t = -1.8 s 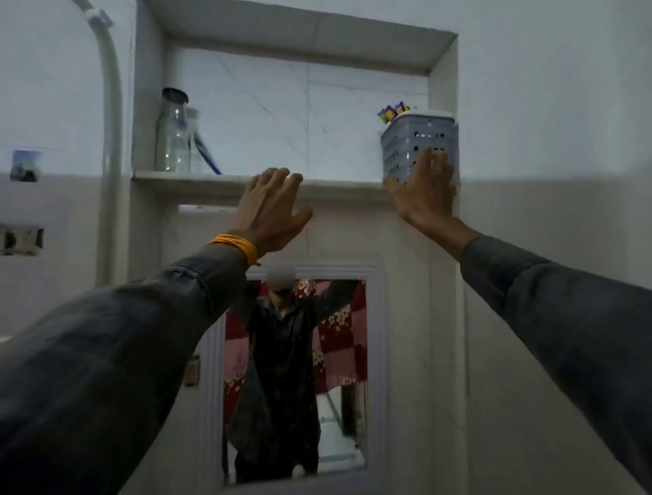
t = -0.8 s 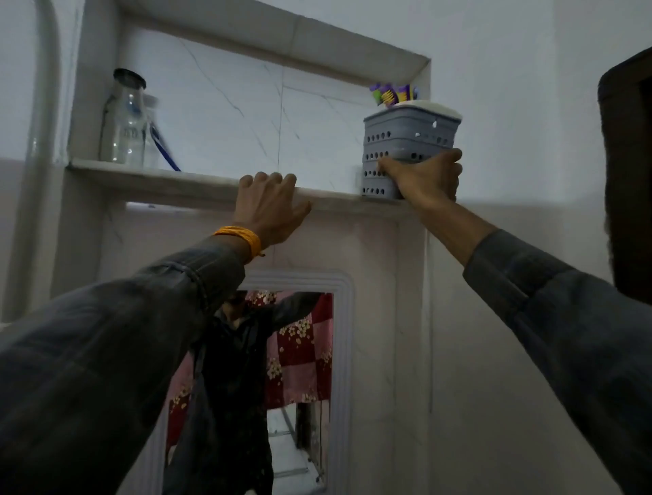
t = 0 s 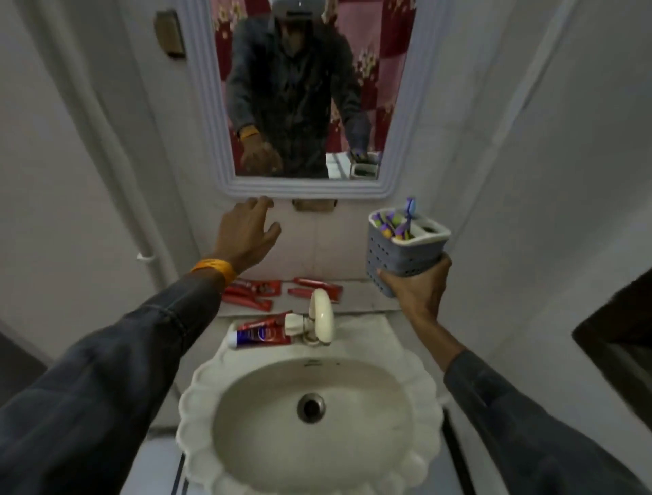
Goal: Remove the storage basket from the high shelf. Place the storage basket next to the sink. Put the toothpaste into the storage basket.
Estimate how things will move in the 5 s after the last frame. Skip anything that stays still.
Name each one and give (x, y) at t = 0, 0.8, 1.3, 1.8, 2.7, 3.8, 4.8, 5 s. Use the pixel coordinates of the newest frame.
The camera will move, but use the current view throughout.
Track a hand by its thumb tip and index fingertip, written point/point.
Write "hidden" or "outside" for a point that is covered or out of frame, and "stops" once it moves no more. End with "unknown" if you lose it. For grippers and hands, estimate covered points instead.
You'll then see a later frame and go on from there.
grey perforated storage basket: (406, 250) (373, 317) stops
red and blue toothpaste tube: (259, 336) (272, 333) (239, 342) (334, 235) (375, 291) stops
small red toothpaste tube: (262, 322) (262, 322) (262, 322) (262, 322) (262, 322) (310, 242) hidden hidden
left hand: (279, 222)/(270, 205) (273, 340)/(269, 326) (252, 340)/(250, 327) (339, 233)/(333, 222) (307, 273)/(310, 274) (319, 244)/(317, 231) (330, 273)/(335, 271) (292, 290)/(296, 281)
right hand: (378, 272)/(429, 253) (345, 343)/(391, 321) (345, 339)/(390, 321) (345, 340)/(390, 322) (344, 339)/(387, 322) (344, 339)/(390, 322) (349, 342)/(390, 321) (348, 343)/(389, 322)

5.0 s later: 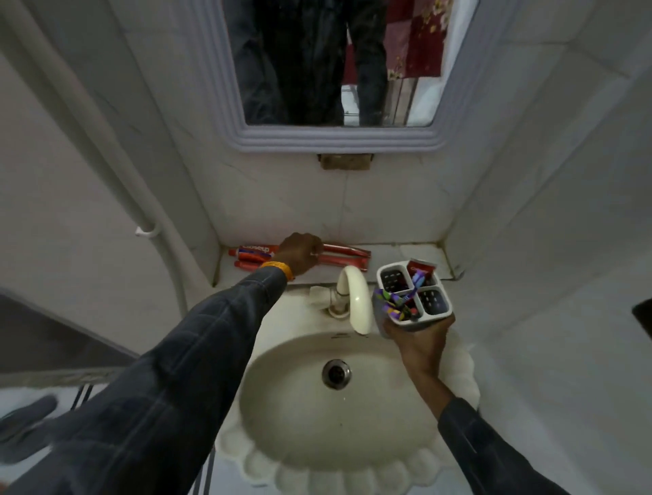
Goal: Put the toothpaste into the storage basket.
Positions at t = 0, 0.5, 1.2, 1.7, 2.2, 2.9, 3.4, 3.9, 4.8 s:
red and blue toothpaste tube: (421, 269) (421, 269) (434, 275) (427, 271) (420, 268) stops
small red toothpaste tube: (343, 262) (346, 256) (482, 245) (460, 306) hidden hidden hidden hidden hidden
slim red toothpaste tube: (346, 250) (346, 250) (346, 250) (346, 250) (358, 249) (422, 233) (452, 303) (440, 295) (436, 295)
large red printed toothpaste tube: (257, 252) (257, 252) (257, 252) (257, 252) (257, 252) (257, 252) (257, 252) (257, 252) (271, 267)
left hand: (316, 260)/(320, 250) (337, 262)/(337, 259) (465, 269)/(453, 250) (435, 271)/(432, 264) (350, 247)/(349, 245) (418, 232)/(413, 218) (436, 284)/(441, 278) (275, 264)/(280, 256) (269, 269)/(267, 250)

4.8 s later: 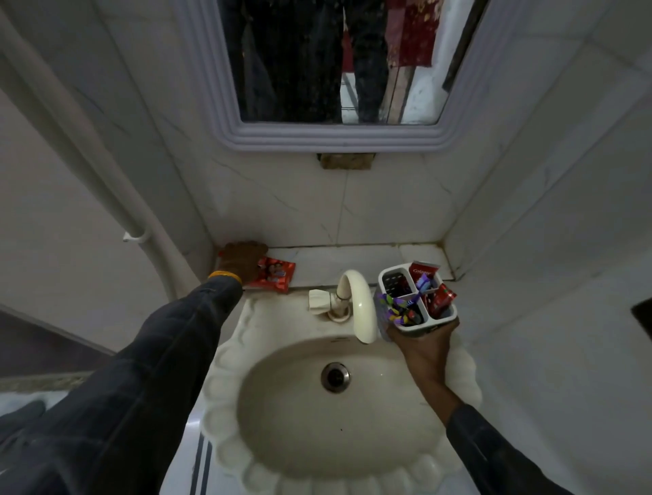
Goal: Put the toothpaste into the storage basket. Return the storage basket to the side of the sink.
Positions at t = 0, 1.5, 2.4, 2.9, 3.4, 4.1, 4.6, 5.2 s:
grey perforated storage basket: (416, 300) (417, 300) (416, 300) (416, 300) (416, 302) (417, 302) (430, 268) (440, 241)
red and blue toothpaste tube: (423, 272) (426, 272) (423, 272) (423, 272) (424, 273) (423, 271) (440, 239) (452, 215)
slim red toothpaste tube: (440, 300) (447, 302) (441, 300) (444, 302) (447, 303) (447, 302) (466, 268) (472, 242)
large red printed toothpaste tube: (269, 272) (423, 286) (399, 287) (405, 288) (415, 290) (419, 290) (433, 246) (449, 213)
small orange-red toothpaste tube: (279, 283) (279, 283) (271, 286) (357, 244) (417, 270) (414, 289) (439, 255) (448, 222)
left hand: (266, 272)/(264, 252) (390, 269)/(387, 265) (271, 282)/(264, 279) (354, 248)/(349, 235) (399, 267)/(397, 252) (391, 278)/(392, 267) (370, 227)/(358, 210) (365, 226)/(351, 203)
right hand: (383, 329)/(436, 300) (382, 328)/(438, 298) (384, 330)/(433, 300) (382, 327)/(436, 300) (383, 327)/(436, 299) (383, 328)/(436, 299) (398, 288)/(449, 267) (408, 252)/(454, 242)

